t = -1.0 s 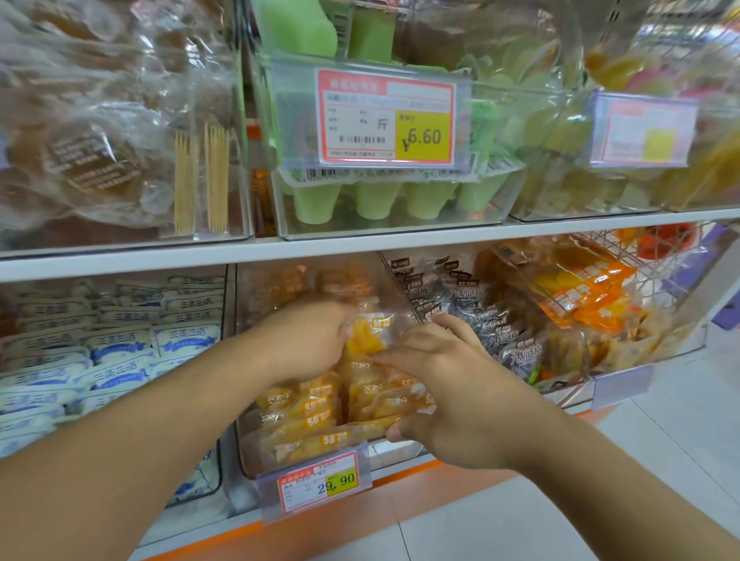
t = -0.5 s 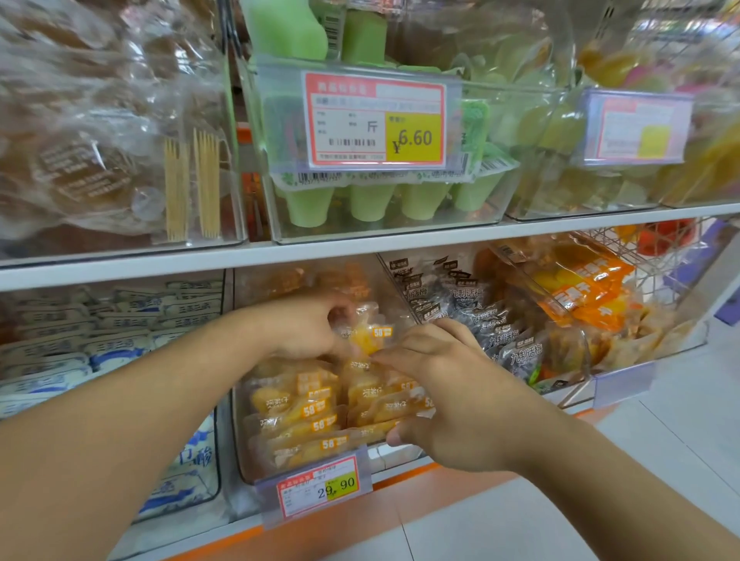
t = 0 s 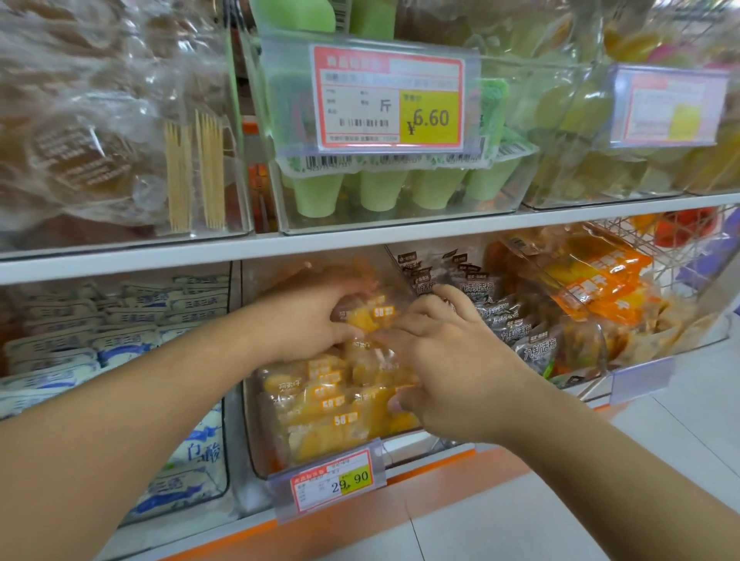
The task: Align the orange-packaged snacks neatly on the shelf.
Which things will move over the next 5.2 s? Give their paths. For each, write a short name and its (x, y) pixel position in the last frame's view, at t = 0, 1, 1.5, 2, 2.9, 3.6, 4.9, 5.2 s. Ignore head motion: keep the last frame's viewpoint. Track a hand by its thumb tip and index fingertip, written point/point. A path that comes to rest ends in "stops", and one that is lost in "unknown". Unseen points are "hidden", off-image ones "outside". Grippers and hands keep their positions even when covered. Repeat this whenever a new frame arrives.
orange snack packet in clear wrap: hidden hidden hidden hidden (275, 355) (300, 353) (257, 362) (257, 362)
left hand: (365, 329)/(375, 290) (360, 306)/(359, 305) (371, 313)/(374, 294) (344, 330)/(355, 302) (257, 402)/(247, 306) (259, 399)/(253, 313) stops
right hand: (391, 409)/(375, 339) (378, 410)/(371, 309) (377, 400)/(381, 307) (409, 394)/(383, 367) (309, 354)/(294, 356) (312, 310)/(303, 313) (305, 433)/(291, 387) (295, 443)/(306, 379)

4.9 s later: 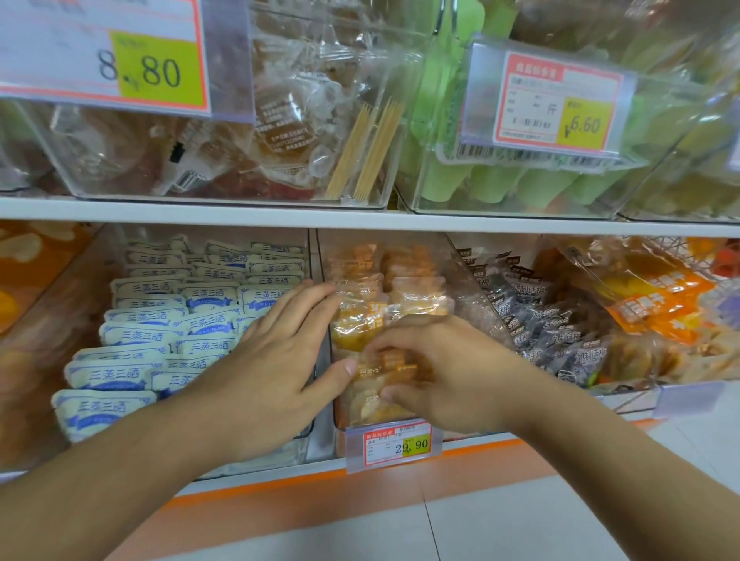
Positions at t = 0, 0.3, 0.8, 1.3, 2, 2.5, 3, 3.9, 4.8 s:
orange snack packet in clear wrap: (358, 325) (358, 325) (358, 325) (358, 325) (358, 308) (352, 314) (358, 316) (363, 311) (363, 311)
left hand: (354, 356)/(345, 284) (355, 354)/(345, 284) (355, 355)/(344, 285) (354, 354)/(343, 285) (354, 358)/(355, 338) (351, 364)/(353, 353) (352, 367)/(359, 357) (357, 355)/(366, 302) (388, 385)/(380, 346)
right hand: (381, 395)/(366, 353) (369, 402)/(375, 349) (368, 411)/(361, 328) (373, 398)/(369, 336) (373, 304)/(371, 286) (367, 339)/(364, 307) (360, 320)/(368, 298) (433, 340)/(421, 300) (456, 369)/(435, 341)

